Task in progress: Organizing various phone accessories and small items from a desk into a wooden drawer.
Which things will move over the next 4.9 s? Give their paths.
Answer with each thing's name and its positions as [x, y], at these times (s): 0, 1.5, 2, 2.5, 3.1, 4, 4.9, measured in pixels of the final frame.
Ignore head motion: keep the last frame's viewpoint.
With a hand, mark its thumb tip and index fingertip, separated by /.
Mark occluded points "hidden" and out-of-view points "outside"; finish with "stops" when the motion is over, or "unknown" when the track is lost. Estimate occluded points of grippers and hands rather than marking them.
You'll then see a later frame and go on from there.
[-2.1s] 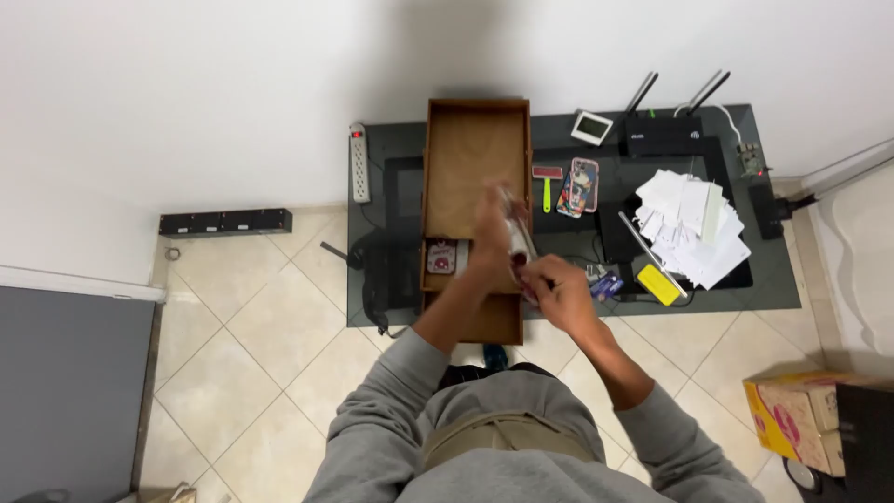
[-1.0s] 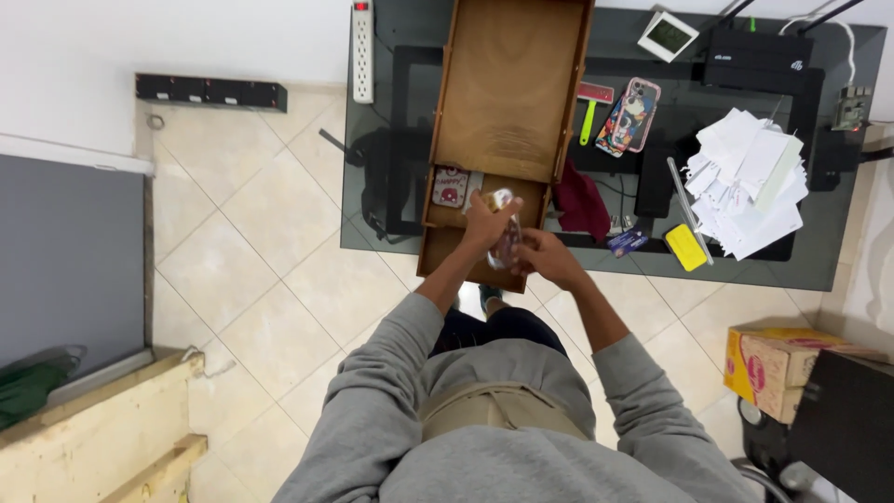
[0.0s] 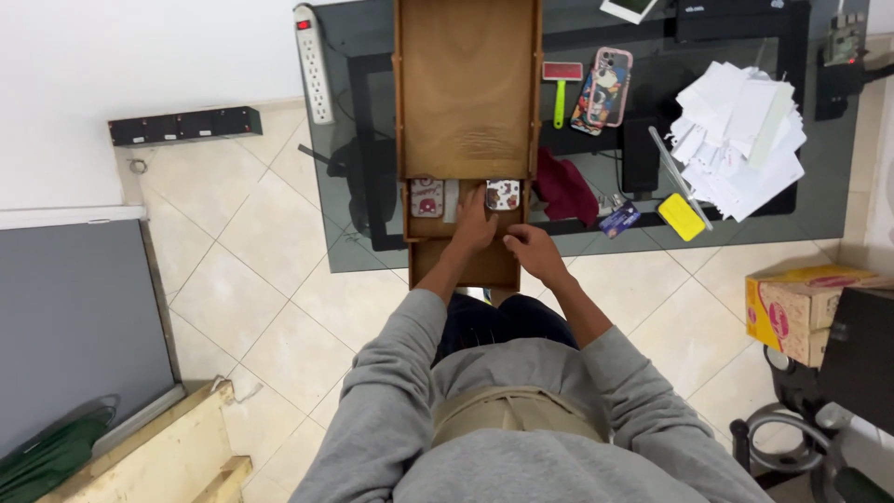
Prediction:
clear phone case with pink rim: [609, 88] [609, 88] [609, 88] [609, 88] [609, 88] [611, 88] [499, 232]
left hand: [494, 211]/[484, 184] [505, 222]/[495, 200] [455, 344]/[451, 332] [488, 336]/[482, 324] [606, 151]/[600, 153] [599, 114]/[601, 114] [493, 277]/[489, 264]
right hand: [504, 235]/[511, 228] [534, 248]/[538, 236] [555, 348]/[561, 334] [552, 349]/[554, 334] [620, 161]/[621, 156] [613, 128]/[618, 113] [569, 186]/[572, 179]

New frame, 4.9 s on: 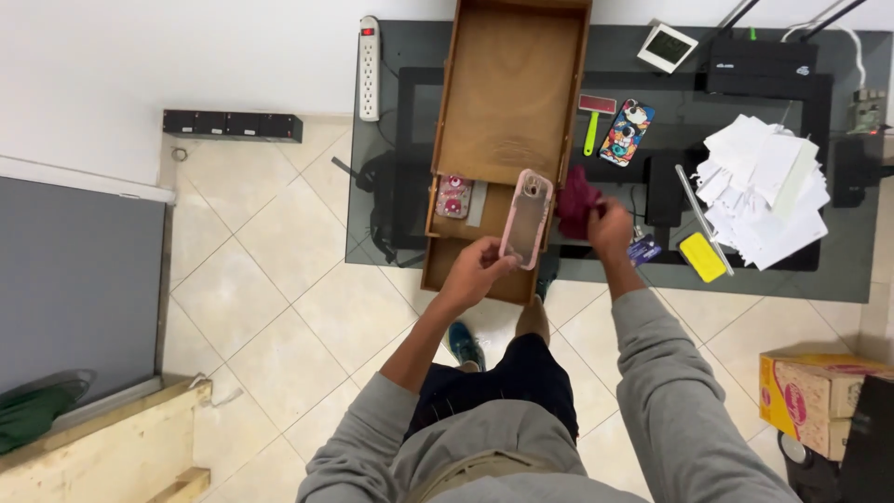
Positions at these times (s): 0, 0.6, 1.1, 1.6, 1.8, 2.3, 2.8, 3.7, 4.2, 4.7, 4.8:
clear phone case with pink rim: [527, 219] [527, 258] [495, 281] [494, 293] [494, 298] [511, 317] [531, 338] [516, 315] [508, 280] [535, 325] [550, 338]
maroon cloth: [577, 203] [612, 252] [554, 359] [550, 340] [589, 322] [557, 321] [563, 346] [547, 396] [539, 378] [572, 378] [582, 382]
left hand: [516, 260]/[513, 250] [493, 285]/[498, 268] [487, 280]/[509, 270] [499, 328]/[512, 307] [466, 297]/[483, 305] [467, 311]/[495, 322] [495, 358]/[502, 343] [505, 293]/[511, 275] [531, 333]/[562, 307] [508, 378]/[552, 274] [535, 393]/[558, 295]
right hand: [593, 207]/[597, 202] [640, 231]/[650, 228] [471, 366]/[481, 335] [466, 363]/[465, 326] [510, 340]/[505, 307] [479, 347]/[470, 326] [581, 332]/[564, 306] [532, 384]/[574, 326] [513, 374]/[529, 361] [576, 374]/[574, 366] [582, 366]/[581, 353]

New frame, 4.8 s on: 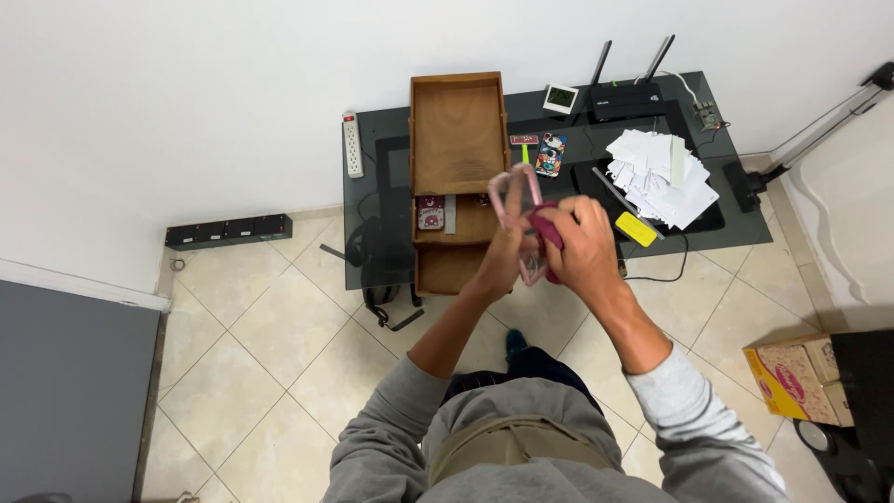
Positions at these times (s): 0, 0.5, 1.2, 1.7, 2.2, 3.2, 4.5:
clear phone case with pink rim: [520, 221] [518, 219] [545, 250] [534, 228] [538, 182] [523, 236] [484, 207]
maroon cloth: [548, 235] [541, 253] [558, 266] [556, 267] [557, 280] [537, 192] [537, 192]
left hand: [513, 224]/[517, 184] [508, 221]/[518, 181] [537, 254]/[558, 221] [548, 231]/[535, 195] [548, 188]/[529, 160] [545, 248]/[512, 220] [473, 216]/[468, 205]
right hand: [544, 220]/[542, 215] [532, 251]/[536, 240] [553, 240]/[555, 222] [545, 234]/[551, 217] [559, 239]/[559, 249] [552, 188]/[551, 195] [487, 213]/[499, 213]

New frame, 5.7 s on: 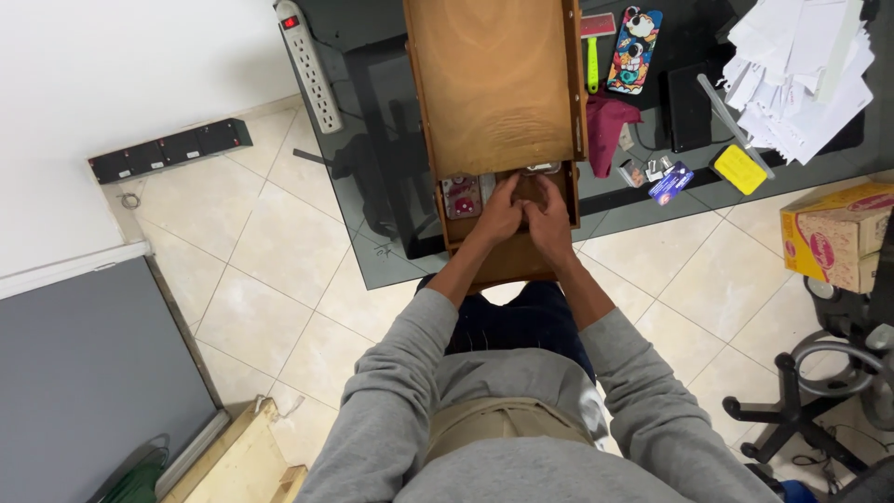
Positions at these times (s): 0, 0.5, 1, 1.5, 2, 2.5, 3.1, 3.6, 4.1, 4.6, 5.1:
colorful astronaut phone case with black inside: [634, 50] [634, 50] [634, 50] [634, 50] [634, 50] [634, 50] [634, 50] [634, 50] [634, 50] [641, 40] [664, 41]
maroon cloth: [608, 129] [608, 129] [608, 129] [608, 129] [608, 129] [608, 129] [608, 129] [608, 129] [682, 123] [736, 113] [788, 103]
left hand: [520, 198]/[522, 170] [530, 197]/[518, 165] [529, 201]/[525, 162] [527, 206]/[523, 171] [516, 218]/[508, 187] [529, 311]/[517, 289] [627, 324]/[617, 303] [640, 158]/[618, 147] [708, 150]/[709, 147] [665, 73]/[649, 49] [691, 70]/[663, 37]
right hand: [527, 199]/[540, 171] [537, 197]/[548, 168] [532, 193]/[547, 164] [548, 174]/[555, 173] [559, 160]/[563, 162] [645, 287]/[639, 285] [689, 335]/[679, 329] [729, 191]/[722, 187] [719, 107]/[703, 94] [762, 92]/[756, 87] [801, 112]/[807, 97]

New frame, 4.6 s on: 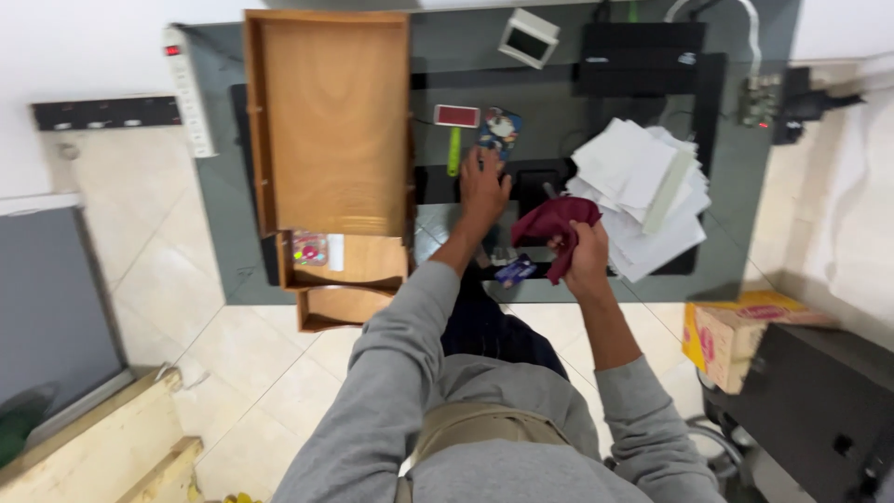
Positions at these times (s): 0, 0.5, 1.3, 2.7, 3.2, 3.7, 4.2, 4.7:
colorful astronaut phone case with black inside: [496, 138] [514, 145] [502, 442] outside outside outside outside [331, 395]
maroon cloth: [557, 228] [577, 237] [534, 430] outside outside outside outside [442, 338]
left hand: [507, 175]/[494, 151] [523, 180]/[507, 144] [503, 487]/[530, 426] outside outside outside outside [306, 408]/[325, 370]
right hand: [570, 219]/[570, 212] [573, 252]/[584, 239] outside outside outside outside outside [426, 376]/[434, 365]

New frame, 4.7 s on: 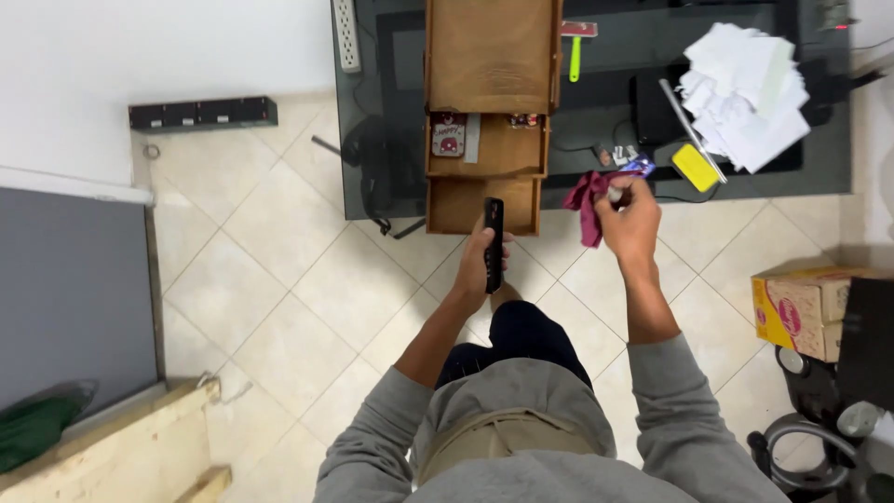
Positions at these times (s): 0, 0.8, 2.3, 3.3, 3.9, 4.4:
colorful astronaut phone case with black inside: [493, 245] [518, 143] hidden hidden hidden hidden
maroon cloth: [591, 200] [595, 76] stops
left hand: [489, 228]/[493, 211] [503, 140]/[495, 128] [496, 127]/[493, 127] [480, 150]/[478, 152] [484, 159]/[478, 158] [453, 282]/[449, 275]
right hand: [604, 199]/[612, 183] [529, 170]/[527, 169] [508, 145]/[503, 130] [488, 136]/[504, 122] [486, 142]/[505, 107] [548, 293]/[570, 266]

